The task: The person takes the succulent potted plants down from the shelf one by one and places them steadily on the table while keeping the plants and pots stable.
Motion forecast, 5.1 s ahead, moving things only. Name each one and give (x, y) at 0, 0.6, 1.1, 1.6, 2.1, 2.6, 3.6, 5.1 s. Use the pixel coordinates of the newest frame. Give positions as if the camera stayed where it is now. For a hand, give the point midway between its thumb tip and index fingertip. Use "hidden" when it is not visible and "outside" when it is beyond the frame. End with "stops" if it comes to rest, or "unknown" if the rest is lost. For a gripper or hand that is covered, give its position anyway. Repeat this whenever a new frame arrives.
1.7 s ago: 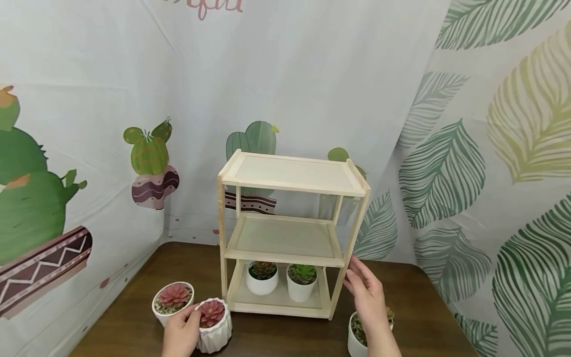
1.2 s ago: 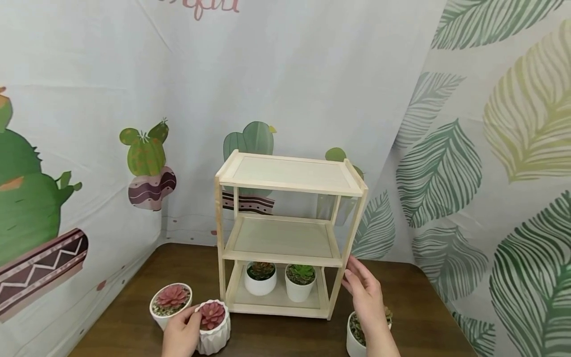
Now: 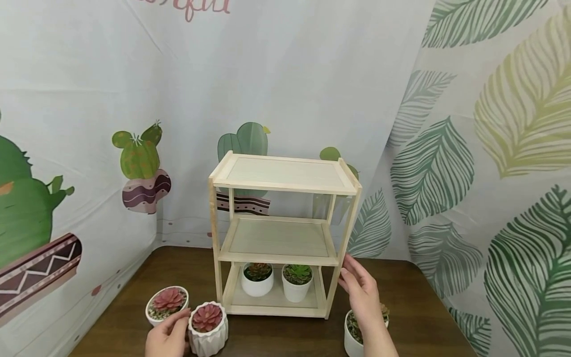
left hand: (182, 312) (179, 314) (180, 311) (194, 272) (206, 245) (210, 248) (212, 254) (212, 255)
right hand: (338, 258) (338, 258) (342, 258) (340, 261) (313, 273) (308, 283) (302, 275) (300, 270)

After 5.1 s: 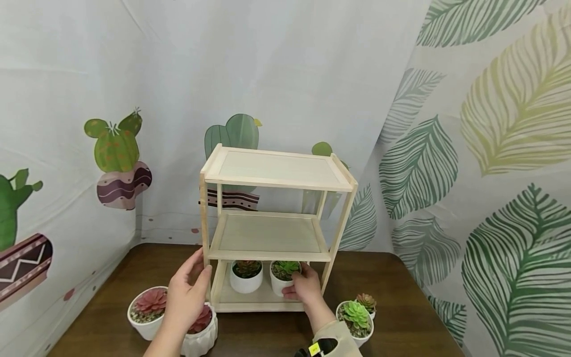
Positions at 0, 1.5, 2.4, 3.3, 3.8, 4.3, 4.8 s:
green succulent in tapered white pot: (285, 277) (282, 281) (278, 290) (285, 287) (290, 289) (303, 281) (324, 266)
right hand: (290, 266) (286, 269) (280, 278) (288, 272) (293, 274) (307, 265) (329, 251)

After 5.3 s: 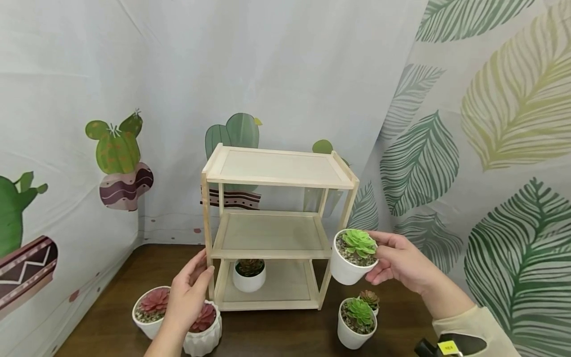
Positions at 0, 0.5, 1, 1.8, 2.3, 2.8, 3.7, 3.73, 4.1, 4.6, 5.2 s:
green succulent in tapered white pot: (354, 256) (377, 256) (388, 264) (400, 288) (398, 307) (401, 313) (396, 319) (396, 319) (393, 320) stops
right hand: (358, 243) (380, 245) (396, 252) (408, 279) (403, 299) (404, 305) (406, 312) (406, 312) (404, 315) (400, 315) (397, 316)

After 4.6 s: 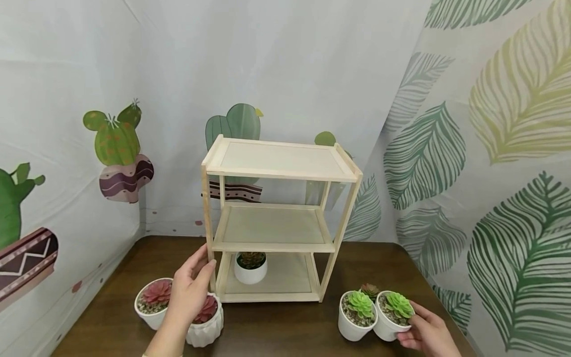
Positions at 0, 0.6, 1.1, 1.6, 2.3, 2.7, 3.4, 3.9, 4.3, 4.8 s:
green succulent in tapered white pot: (393, 315) (392, 314) (392, 314) (393, 316) (394, 317) (405, 315) stops
left hand: (205, 249) (205, 249) (205, 249) (206, 249) (206, 249) (205, 249) (197, 255) (215, 266) (224, 268) (224, 266)
right hand: (401, 309) (398, 309) (397, 311) (398, 312) (399, 312) (403, 308) (408, 292) (391, 258) (366, 233) (345, 228)

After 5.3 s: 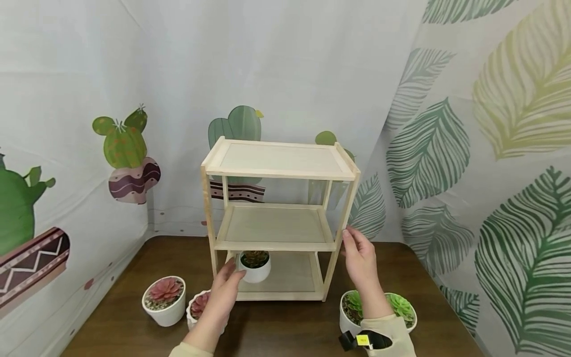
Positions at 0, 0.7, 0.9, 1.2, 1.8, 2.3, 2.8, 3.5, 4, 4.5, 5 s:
orange-brown succulent in low round white pot: (255, 266) (255, 266) (255, 266) (256, 265) (258, 265) (258, 265) (257, 265) (258, 267) (260, 266) (262, 266) (267, 263)
left hand: (233, 261) (236, 256) (235, 255) (233, 255) (238, 256) (238, 254) (239, 254) (239, 255) (241, 256) (243, 254) (247, 248)
right hand: (338, 228) (334, 235) (334, 235) (334, 235) (334, 237) stops

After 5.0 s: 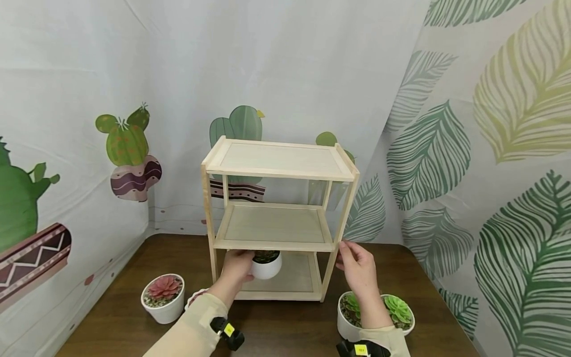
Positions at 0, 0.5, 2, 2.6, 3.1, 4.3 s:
orange-brown succulent in low round white pot: (266, 263) (267, 265) (244, 278) (220, 282) (200, 286) (165, 311)
left hand: (246, 247) (246, 247) (227, 264) (204, 267) (183, 269) (143, 296)

